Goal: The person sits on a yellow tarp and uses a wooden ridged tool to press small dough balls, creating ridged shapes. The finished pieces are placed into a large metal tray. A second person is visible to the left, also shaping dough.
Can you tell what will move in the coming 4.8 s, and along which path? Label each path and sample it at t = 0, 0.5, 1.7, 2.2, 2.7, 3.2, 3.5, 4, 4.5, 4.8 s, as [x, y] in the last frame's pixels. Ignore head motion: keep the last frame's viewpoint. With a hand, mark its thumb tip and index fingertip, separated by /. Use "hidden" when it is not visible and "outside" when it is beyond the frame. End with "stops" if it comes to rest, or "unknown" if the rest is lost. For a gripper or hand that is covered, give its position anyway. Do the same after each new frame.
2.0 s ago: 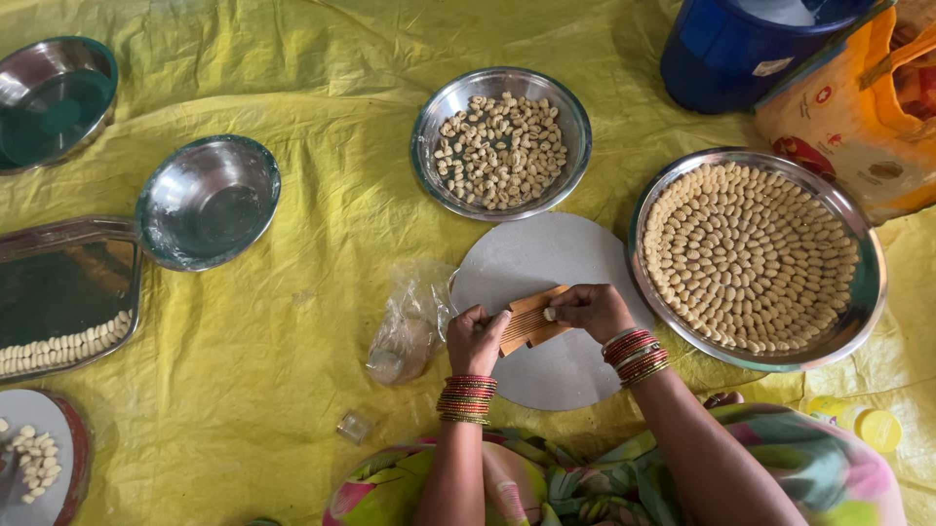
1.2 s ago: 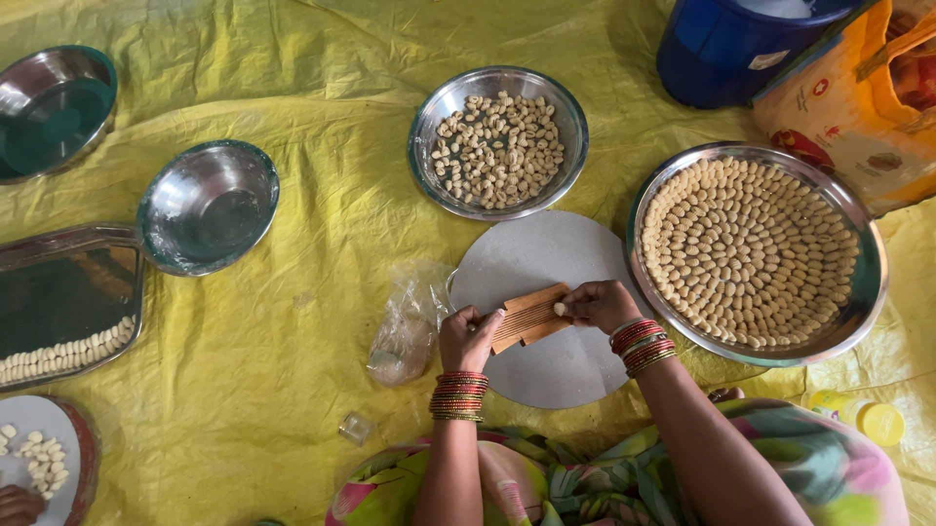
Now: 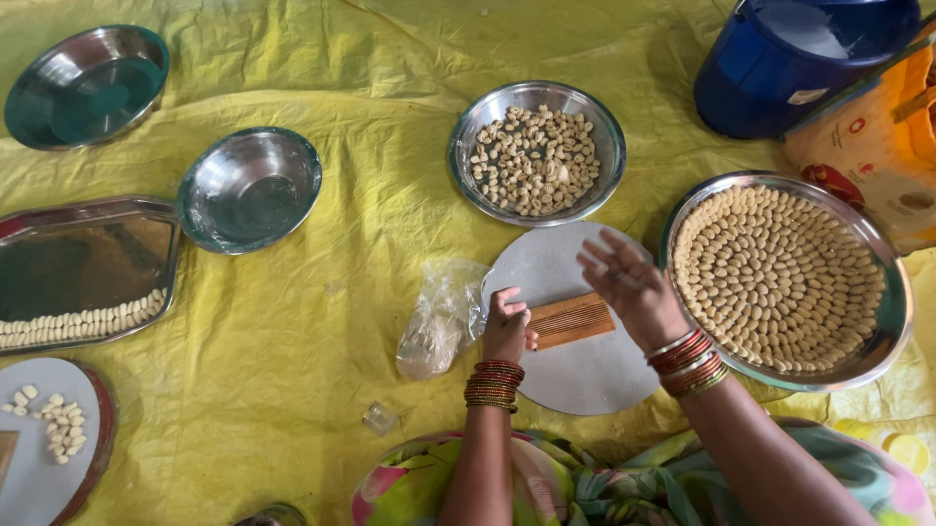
small dough piece: hidden hidden [588, 303] [598, 292] [609, 281] [608, 288] [594, 296] [559, 318] stops
left hand: [526, 308]/[515, 289] [558, 313]/[563, 295] [520, 302]/[514, 282] [522, 356]/[490, 320] [510, 357]/[496, 324] [547, 336]/[522, 321] [540, 309]/[523, 333] stops
right hand: [607, 272]/[601, 238] [570, 349]/[565, 328] [591, 307]/[588, 298] [602, 291]/[593, 290] [608, 281]/[595, 292] [607, 286]/[594, 300] [595, 294]/[584, 296] [563, 320]/[556, 313] [564, 322]/[561, 315] [573, 321]/[568, 313]

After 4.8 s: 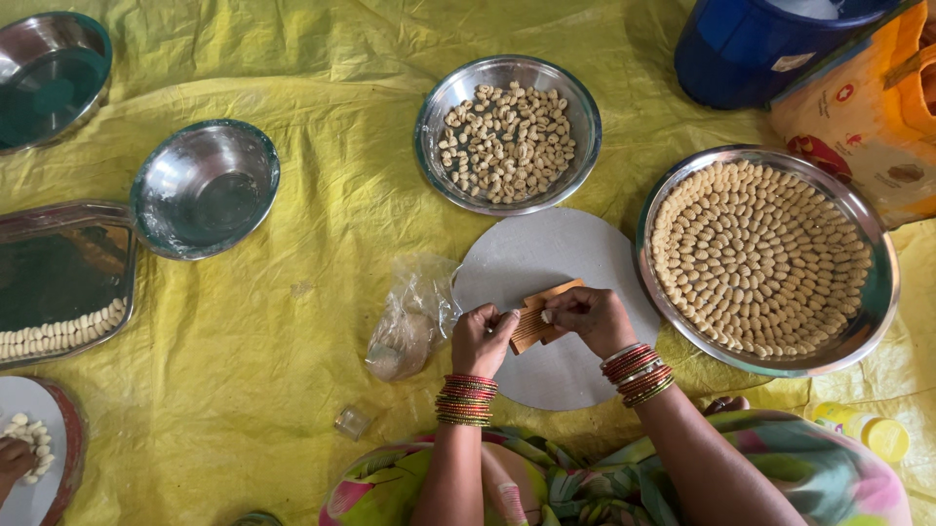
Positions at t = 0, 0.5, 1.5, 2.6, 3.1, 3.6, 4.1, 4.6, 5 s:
small dough piece: [547, 316] [558, 311] [571, 307] hidden hidden hidden hidden hidden hidden
left hand: [516, 311]/[499, 336] [514, 312]/[497, 336] [509, 313]/[496, 337] [491, 323]/[471, 332] [496, 317]/[479, 324] [515, 304]/[513, 281] [508, 296]/[524, 282] [526, 307]/[530, 294] [530, 318]/[523, 294]
right hand: [555, 318]/[551, 308] [566, 311]/[561, 302] [587, 303]/[580, 301] [565, 322]/[570, 306] [534, 343]/[527, 326] [528, 343]/[515, 312] [530, 329]/[523, 309] [538, 325]/[530, 310] [544, 313]/[542, 302]

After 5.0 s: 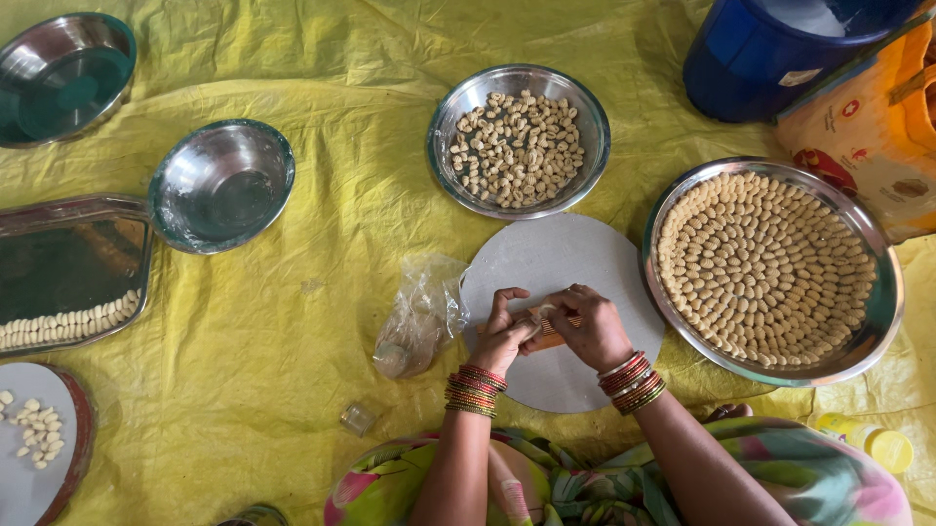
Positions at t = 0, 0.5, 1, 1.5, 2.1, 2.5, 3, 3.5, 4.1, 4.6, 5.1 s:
small dough piece: [547, 310] [571, 297] [570, 295] [563, 302] [566, 296] [568, 297] [545, 322] [552, 319] [561, 315] [568, 312] [574, 310]
lump of dough: [528, 324] [509, 327] hidden hidden hidden hidden hidden hidden hidden hidden hidden
left hand: [535, 319]/[528, 295] [511, 325]/[498, 284] [465, 287]/[496, 319] [515, 345]/[479, 310] [495, 349]/[484, 314] [526, 312]/[512, 332] [522, 314]/[510, 335] [518, 315]/[507, 333] stops
right hand: [548, 313]/[547, 303] [572, 298]/[567, 287] [573, 296]/[569, 293] [564, 305]/[562, 300] [567, 298]/[559, 305] [569, 297]/[563, 298] [547, 324]/[545, 315] [554, 321]/[552, 310] [568, 315]/[563, 306] [576, 311]/[571, 305] [584, 308]/[580, 307]

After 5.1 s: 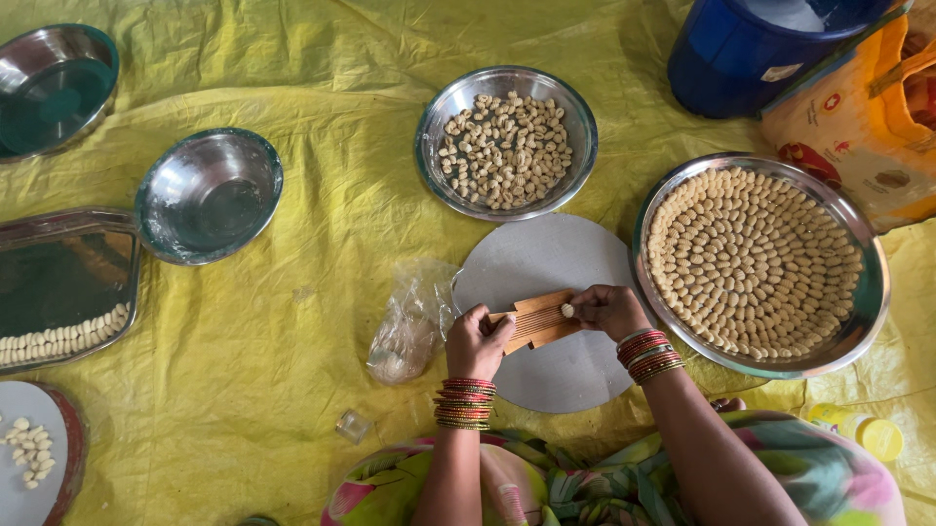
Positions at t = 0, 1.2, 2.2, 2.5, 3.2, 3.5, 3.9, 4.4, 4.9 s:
ridged wooden tool: [537, 319] [547, 326] [547, 326] [547, 326] [547, 326] [547, 326] [541, 329] [541, 328] [543, 341]
lump of dough: hidden hidden [527, 332] [530, 339] [520, 340] [504, 328] hidden hidden hidden
left hand: [511, 316]/[495, 336] [507, 325]/[504, 316] [515, 310]/[520, 289] [526, 319]/[542, 306] [526, 330]/[521, 302] [501, 327]/[501, 294] [514, 353]/[482, 313] [498, 355]/[483, 327] [494, 359]/[487, 326]
right hand: [577, 307]/[573, 306] [529, 375]/[531, 387] [533, 339]/[523, 318] [538, 338]/[529, 323] [555, 300]/[554, 292] [566, 298]/[568, 289] [562, 300]/[564, 295] [580, 284]/[568, 293] [576, 294]/[572, 275]

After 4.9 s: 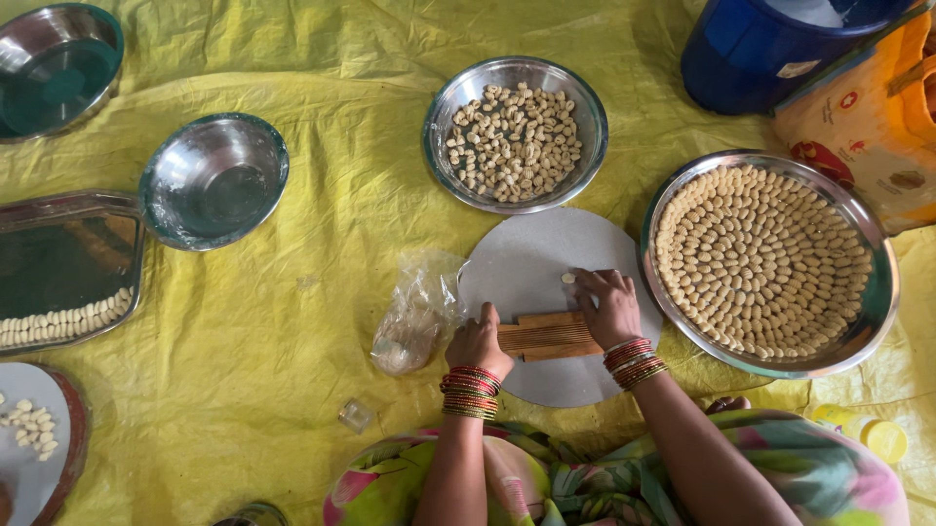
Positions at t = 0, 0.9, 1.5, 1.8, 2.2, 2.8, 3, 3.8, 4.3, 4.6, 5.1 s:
ridged wooden tool: [547, 336] [553, 337] [549, 322] [537, 322] stops
small dough piece: [567, 278] [580, 295] [583, 285] [547, 311] [537, 322] [544, 320] [549, 318] [555, 316] [546, 316] [559, 318] [557, 318]
left hand: [497, 353]/[491, 320] [517, 328]/[492, 325] [521, 302]/[502, 320] [516, 301]/[499, 320] [514, 303]/[501, 322] stops
right hand: [581, 289]/[577, 270] [585, 296]/[585, 288] [585, 285]/[576, 279] [556, 307]/[549, 305] [539, 324]/[539, 315] [549, 321]/[549, 314] [553, 320]/[552, 313] [565, 316]/[563, 311] [550, 317]/[557, 308] stops

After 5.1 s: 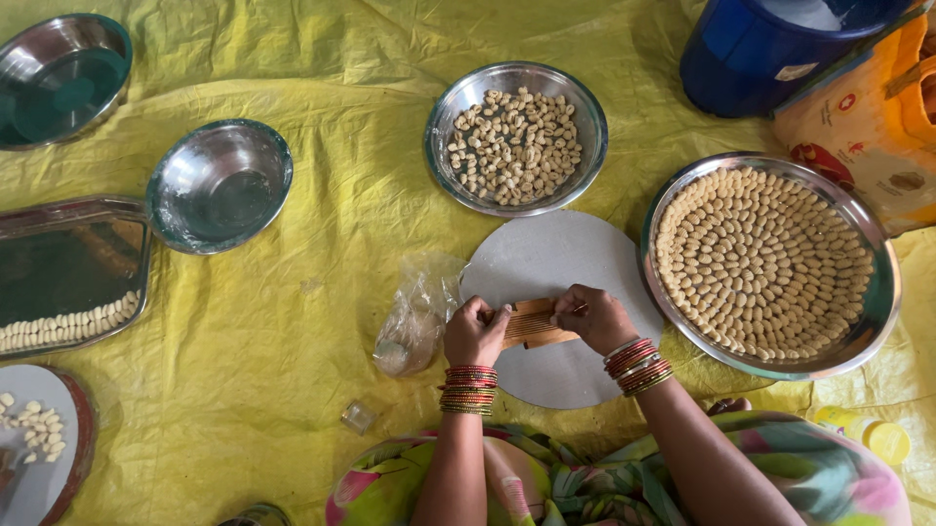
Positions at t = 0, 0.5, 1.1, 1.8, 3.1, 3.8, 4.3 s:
small dough piece: [556, 319] [563, 311] [540, 191] hidden hidden hidden hidden
left hand: [507, 307]/[493, 323] [500, 314]/[486, 323] [507, 309]/[513, 304] [531, 312]/[547, 300] [517, 316]/[518, 310] [505, 355]/[480, 321] [502, 355]/[484, 319]
right hand: [554, 322]/[561, 312] [560, 310]/[551, 308] [573, 282]/[585, 231] [542, 326]/[534, 310] [581, 290]/[574, 281] [582, 281]/[574, 282] [573, 284]/[568, 289]

